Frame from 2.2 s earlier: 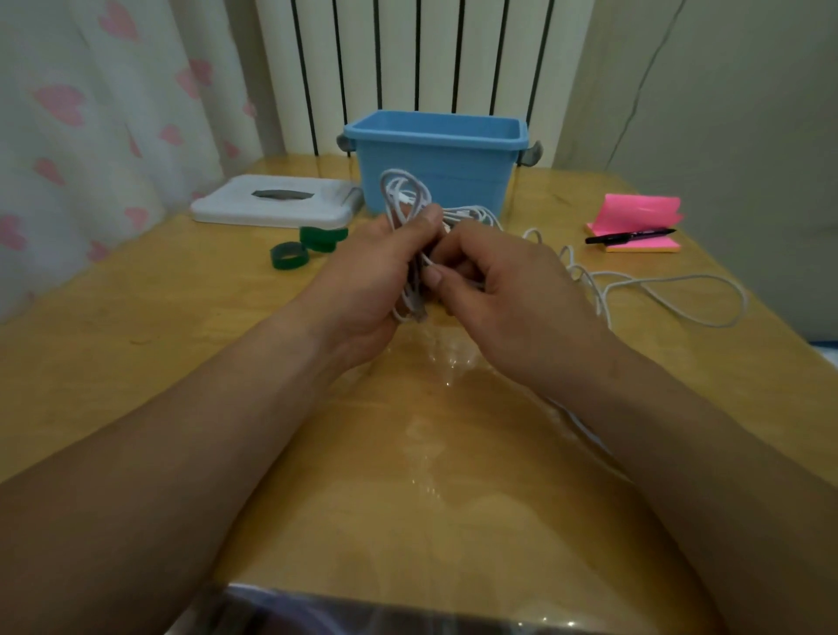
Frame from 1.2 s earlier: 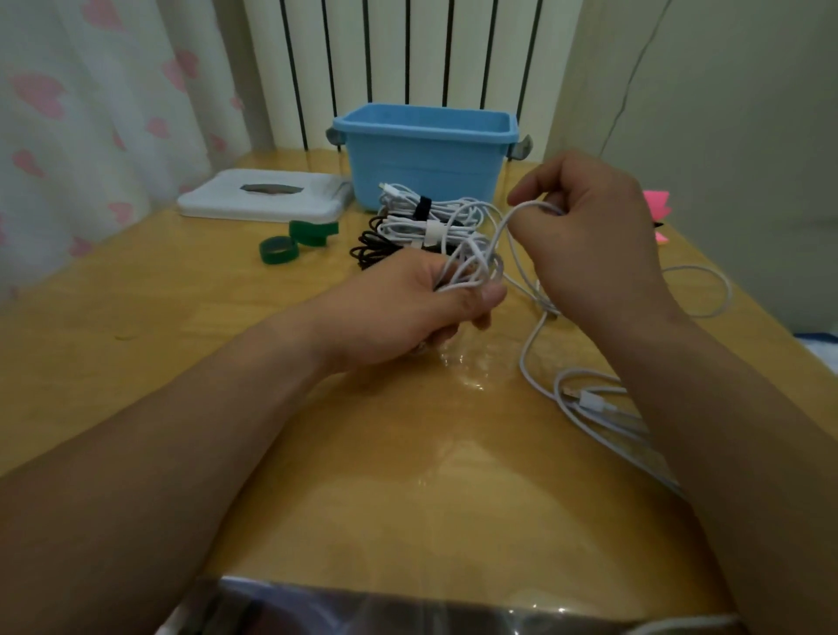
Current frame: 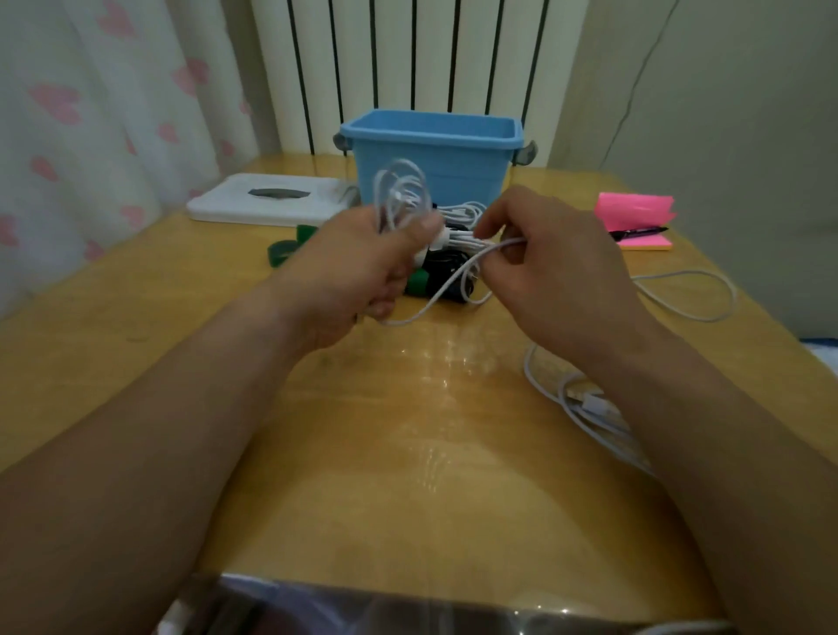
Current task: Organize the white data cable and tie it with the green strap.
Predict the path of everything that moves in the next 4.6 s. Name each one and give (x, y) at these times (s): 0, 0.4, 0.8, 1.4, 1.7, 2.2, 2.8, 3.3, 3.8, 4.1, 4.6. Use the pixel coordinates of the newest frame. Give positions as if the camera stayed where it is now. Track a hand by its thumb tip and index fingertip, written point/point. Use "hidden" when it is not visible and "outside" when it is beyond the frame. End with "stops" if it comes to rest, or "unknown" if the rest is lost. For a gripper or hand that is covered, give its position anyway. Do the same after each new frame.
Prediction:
white data cable: (406, 220) (449, 252) (407, 226) (377, 230) (301, 193) (441, 264) (416, 237) (314, 204) (457, 269) (386, 222) (390, 222)
left hand: (435, 224)/(423, 247) (481, 272)/(450, 301) (439, 202)/(438, 246) (380, 170)/(410, 205) (305, 118)/(325, 169) (473, 287)/(466, 298) (466, 212)/(472, 245) (342, 162)/(343, 182) (493, 295)/(478, 306) (427, 206)/(424, 234) (430, 207)/(432, 226)
right hand: (483, 255)/(479, 240) (496, 214)/(498, 198) (481, 214)/(466, 224) (442, 273)/(438, 181) (474, 271)/(448, 240) (478, 241)/(469, 217) (455, 239)/(451, 252) (467, 273)/(464, 271) (506, 237)/(494, 220) (493, 211)/(495, 220) (415, 280)/(422, 290)

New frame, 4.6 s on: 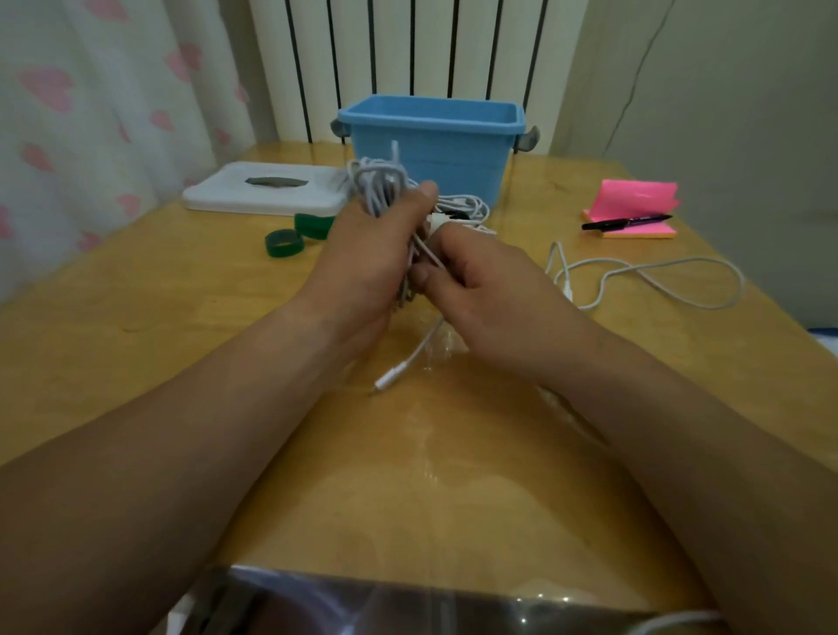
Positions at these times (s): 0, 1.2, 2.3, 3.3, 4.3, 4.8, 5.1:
white data cable: (390, 209) (402, 209) (488, 245) (406, 189) (307, 170) (368, 175) (419, 200)
green strap: (313, 225) (313, 225) (313, 225) (313, 225) (347, 143) (424, 175) (476, 181)
left hand: (431, 194)/(433, 214) (436, 200)/(445, 220) (497, 273)/(484, 262) (413, 219)/(423, 239) (334, 155)/(345, 182) (397, 192)/(397, 194) (457, 222)/(457, 211)
right hand: (415, 269)/(423, 279) (453, 211)/(465, 208) (501, 211)/(506, 229) (362, 160)/(404, 191) (347, 154)/(362, 163) (466, 192)/(475, 222) (513, 162)/(532, 174)

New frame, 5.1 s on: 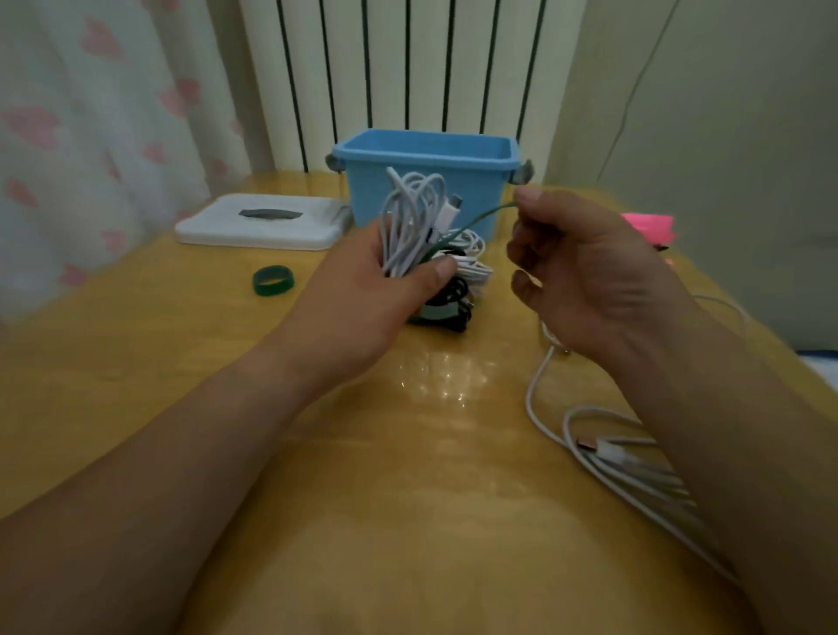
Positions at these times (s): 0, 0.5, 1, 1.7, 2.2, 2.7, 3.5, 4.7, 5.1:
white data cable: (412, 242) (446, 265) (394, 229) (423, 245) (434, 260) (422, 236) (414, 250) (425, 238) (438, 242)
green strap: (471, 223) (508, 213) (507, 342) (377, 273) (454, 364) (437, 359) (395, 258) (418, 242) (426, 242)
left hand: (453, 264)/(452, 253) (477, 290)/(470, 251) (431, 229)/(430, 268) (424, 309)/(440, 303) (419, 244)/(454, 261) (393, 217)/(438, 227) (408, 215)/(444, 240) (392, 218)/(425, 257) (412, 227)/(423, 254)
right hand: (509, 203)/(528, 216) (513, 180)/(498, 179) (477, 225)/(476, 238) (396, 283)/(407, 301) (432, 257)/(442, 283) (416, 241)/(430, 268) (422, 277)/(409, 265) (437, 264)/(437, 249) (433, 255)/(424, 257)

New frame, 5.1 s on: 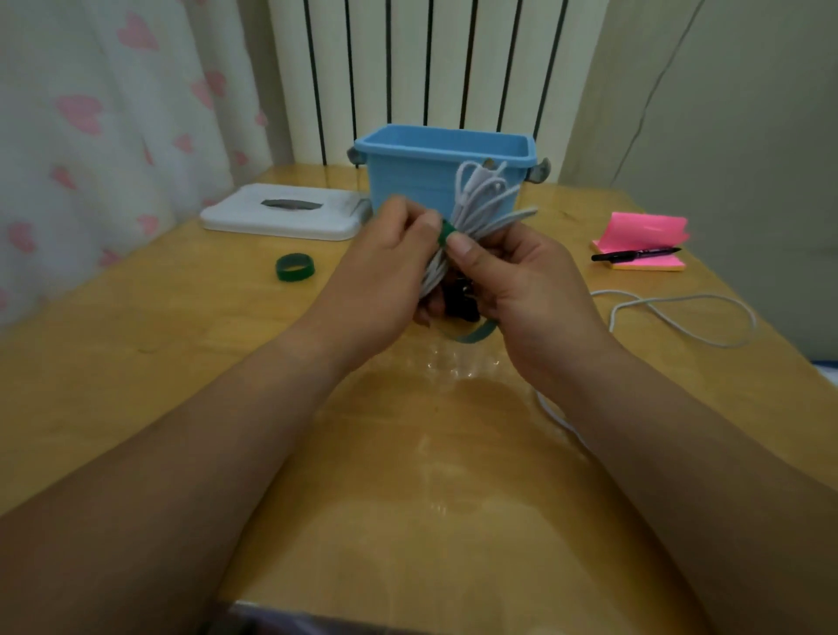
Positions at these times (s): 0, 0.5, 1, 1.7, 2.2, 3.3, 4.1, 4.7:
white data cable: (458, 233) (459, 233) (463, 229) (477, 217) (463, 225) (410, 322) (432, 334) (432, 334)
green strap: (446, 233) (450, 239) (452, 233) (467, 222) (465, 216) (423, 322) (425, 331) (425, 331)
white data cable: (614, 314) (614, 314) (614, 314) (614, 314) (614, 314) (614, 314) (614, 314) (703, 482)
left hand: (435, 218)/(443, 245) (457, 256)/(442, 249) (454, 246)/(457, 260) (477, 237)/(466, 253) (450, 233)/(470, 282) (327, 184)/(346, 191) (439, 238)/(431, 249) (733, 480)/(704, 461)
right hand: (453, 245)/(444, 247) (462, 251)/(462, 263) (471, 227)/(468, 259) (486, 225)/(467, 239) (472, 220)/(447, 248) (412, 335)/(422, 308) (505, 203)/(499, 224) (766, 503)/(738, 477)

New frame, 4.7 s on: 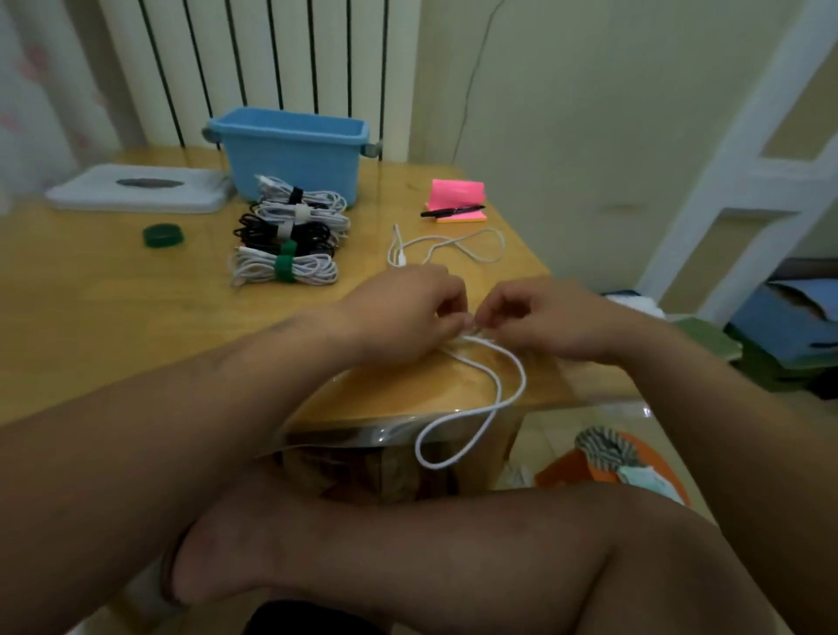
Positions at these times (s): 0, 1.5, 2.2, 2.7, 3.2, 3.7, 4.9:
white data cable: (478, 343) (327, 324) (406, 303) (372, 297) (340, 293) (395, 271) (358, 262)
left hand: (469, 322)/(460, 318) (229, 153)/(229, 169) (242, 151)/(255, 169) (250, 165)/(259, 177) (310, 210)/(317, 229) (237, 161)/(231, 177) (329, 226)/(324, 219)
right hand: (494, 336)/(481, 326) (292, 163)/(294, 166) (274, 238)/(271, 226) (325, 195)/(321, 203) (310, 185)/(318, 183) (302, 208)/(295, 213) (308, 197)/(320, 214)

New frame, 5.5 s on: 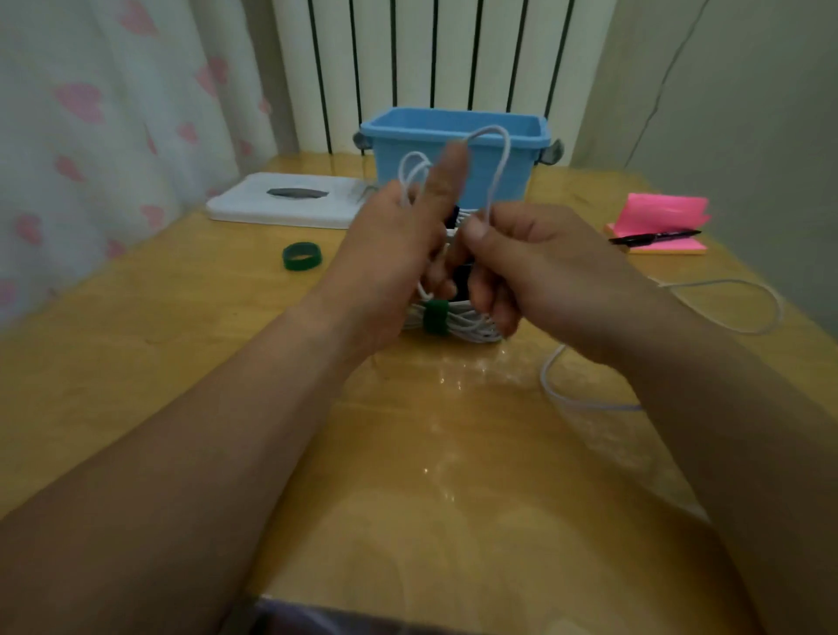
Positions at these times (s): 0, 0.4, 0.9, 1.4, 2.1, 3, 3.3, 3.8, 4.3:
white data cable: (471, 196) (423, 229) (463, 272) (469, 207) (429, 202) (473, 257) (432, 200) (432, 199) (342, 181)
left hand: (468, 159)/(462, 231) (402, 140)/(430, 178) (451, 161)/(448, 215) (504, 187)/(483, 255) (428, 159)/(457, 196) (517, 268)/(516, 288) (465, 183)/(470, 223) (496, 194)/(487, 227) (347, 128)/(369, 155)
right hand: (473, 227)/(460, 265) (448, 246)/(457, 289) (506, 252)/(530, 253) (539, 188)/(535, 183) (443, 252)/(449, 278) (500, 219)/(524, 203) (511, 194)/(538, 220) (451, 246)/(440, 273) (459, 310)/(474, 313)

